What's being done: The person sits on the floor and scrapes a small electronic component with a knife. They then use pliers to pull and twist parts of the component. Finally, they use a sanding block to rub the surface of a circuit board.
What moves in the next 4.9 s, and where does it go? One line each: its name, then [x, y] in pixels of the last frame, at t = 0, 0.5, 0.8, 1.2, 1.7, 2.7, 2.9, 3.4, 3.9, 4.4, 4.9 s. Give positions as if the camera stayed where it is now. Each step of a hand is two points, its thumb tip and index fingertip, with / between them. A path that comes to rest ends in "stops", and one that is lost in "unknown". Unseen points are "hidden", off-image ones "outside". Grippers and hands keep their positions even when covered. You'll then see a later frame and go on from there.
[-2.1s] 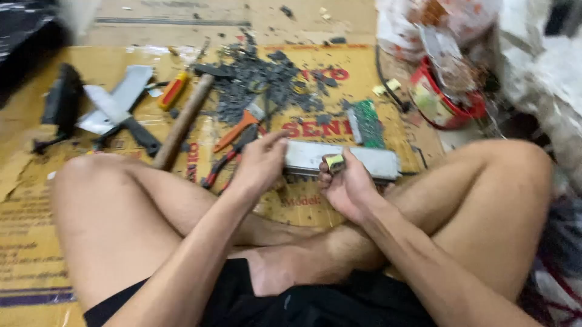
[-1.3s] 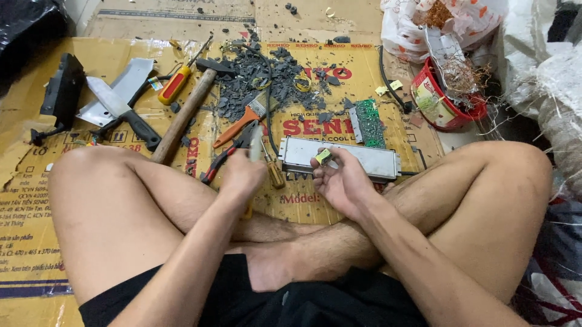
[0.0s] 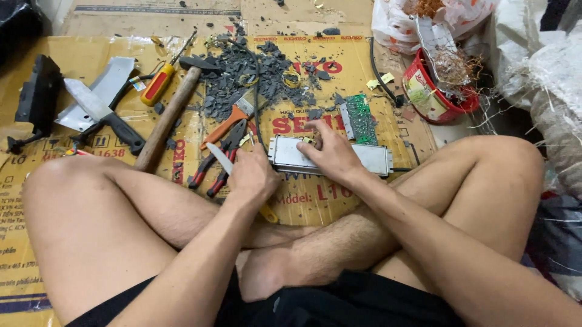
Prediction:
small yellow-taped transformer: [309, 143] [314, 151] [314, 149] [316, 150] [317, 145] [315, 149] [313, 148] [311, 147] [304, 160] [289, 181] [283, 181]
small amber-handled screwdriver: [257, 150] [274, 164] [301, 163] hidden hidden [301, 158] [293, 159] [274, 161] [257, 163] [249, 170] [251, 165]
left hand: [273, 173]/[259, 160] [287, 165]/[281, 154] [301, 168]/[308, 163] [311, 163]/[307, 167] [320, 157]/[321, 170] [299, 162]/[310, 159] [299, 165]/[308, 161] [313, 159]/[315, 162] [258, 169]/[257, 166] [276, 186]/[276, 188] [271, 178]/[276, 192]
right hand: [294, 148]/[301, 129] [315, 161]/[312, 144] [312, 159]/[315, 147] [314, 160]/[317, 150] [316, 154]/[322, 147] [313, 160]/[318, 149] [312, 159]/[316, 149] [309, 155]/[316, 149] [299, 168]/[310, 163] [282, 188]/[292, 183] [279, 188]/[283, 183]

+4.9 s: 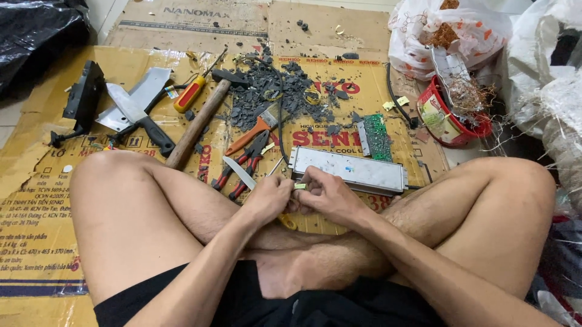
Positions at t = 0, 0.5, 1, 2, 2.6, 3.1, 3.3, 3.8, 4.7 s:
small yellow-taped transformer: [299, 187] [300, 185] [299, 186] [304, 187] [310, 177] [306, 180] [318, 178] [308, 171] [315, 165]
small amber-handled screwdriver: [271, 173] [271, 173] [271, 173] [271, 173] [271, 173] [271, 173] [271, 173] [262, 176] [248, 181]
strip of yellow tape: hidden hidden hidden hidden [290, 172] [289, 173] [255, 163] [258, 135] [258, 135]
left hand: [288, 184]/[292, 198] [288, 183]/[292, 185] [292, 186]/[290, 199] [296, 176]/[296, 179] [273, 165]/[278, 171] [272, 165]/[276, 171] [249, 160]/[255, 163] [271, 157]/[258, 153] [283, 192]/[268, 187]
right hand: [297, 193]/[300, 189] [300, 189]/[302, 183] [295, 191]/[295, 190] [301, 179]/[301, 183] [318, 169]/[309, 169] [308, 177]/[305, 171] [322, 175]/[314, 167] [318, 170]/[311, 164] [319, 169]/[313, 160]

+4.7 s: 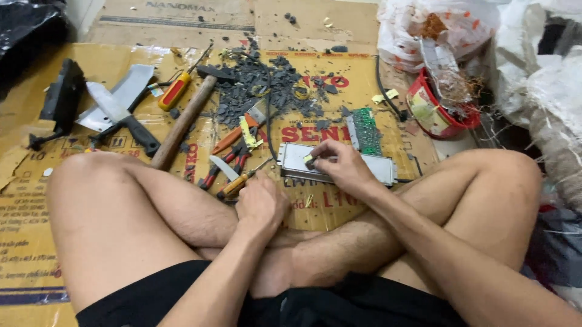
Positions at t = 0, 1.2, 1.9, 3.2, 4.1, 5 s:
small yellow-taped transformer: [311, 162] [316, 157] [318, 158] [319, 161] [317, 161] [298, 177]
small amber-handled screwdriver: [244, 179] [301, 167] hidden hidden hidden [281, 165]
left hand: [280, 190]/[265, 185] [305, 171]/[303, 171] [304, 170]/[306, 171] [309, 173]/[311, 174] [305, 178]/[302, 184] [291, 174]/[296, 184]
right hand: [315, 166]/[309, 156] [315, 166]/[316, 157] [316, 167]/[317, 158] [319, 170]/[321, 161] [313, 169]/[325, 163] [309, 177]/[306, 173]

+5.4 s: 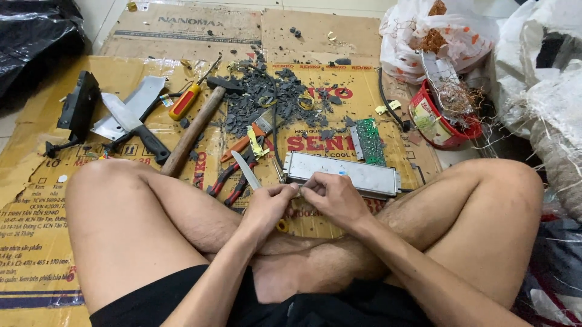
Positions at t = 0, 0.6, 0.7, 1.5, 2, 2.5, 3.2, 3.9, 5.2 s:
small yellow-taped transformer: [299, 189] [301, 191] [302, 191] [304, 190] [300, 187] [314, 184] [301, 188] [322, 161] [321, 163]
left hand: [297, 188]/[298, 193] [301, 190]/[299, 209] [298, 188]/[299, 206] [294, 186]/[301, 191] [310, 197]/[301, 185] [287, 177]/[284, 175] [310, 199]/[300, 185] [275, 189]/[268, 183] [309, 176]/[311, 180]
right hand: [304, 189]/[305, 193] [304, 189]/[308, 198] [316, 183]/[311, 187] [312, 180]/[309, 184] [310, 182]/[307, 185] [320, 175]/[316, 178] [299, 196]/[298, 187] [315, 170]/[317, 159] [322, 174]/[323, 165]

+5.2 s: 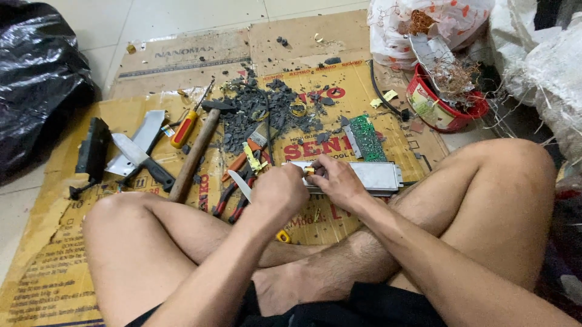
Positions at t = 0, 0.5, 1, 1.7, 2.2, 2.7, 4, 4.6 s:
left hand: [294, 187]/[298, 190] [294, 183]/[298, 187] [298, 186]/[302, 191] [308, 187]/[302, 192] [304, 180]/[300, 189] [309, 189]/[299, 194] [292, 199]/[294, 206] [307, 190]/[300, 197]

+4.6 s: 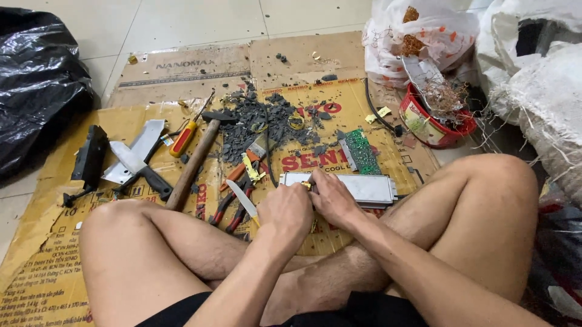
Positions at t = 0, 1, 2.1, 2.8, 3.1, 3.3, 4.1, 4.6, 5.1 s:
small yellow-taped transformer: [308, 185] [312, 186] [310, 184] [307, 186] [305, 187] [303, 183] [287, 206] stops
left hand: [304, 197]/[297, 204] [296, 192]/[293, 202] [302, 197]/[295, 205] [299, 197]/[299, 202] [293, 200]/[292, 207] [283, 208]/[283, 215] [278, 198]/[283, 204] [286, 200]/[285, 204] [288, 200]/[295, 209]
right hand: [310, 195]/[310, 187] [309, 196]/[309, 188] [309, 195]/[311, 186] [308, 195]/[312, 188] [303, 197]/[309, 189] [299, 192]/[311, 186] [292, 210]/[294, 206] [296, 209]/[300, 211] [294, 212]/[295, 216]

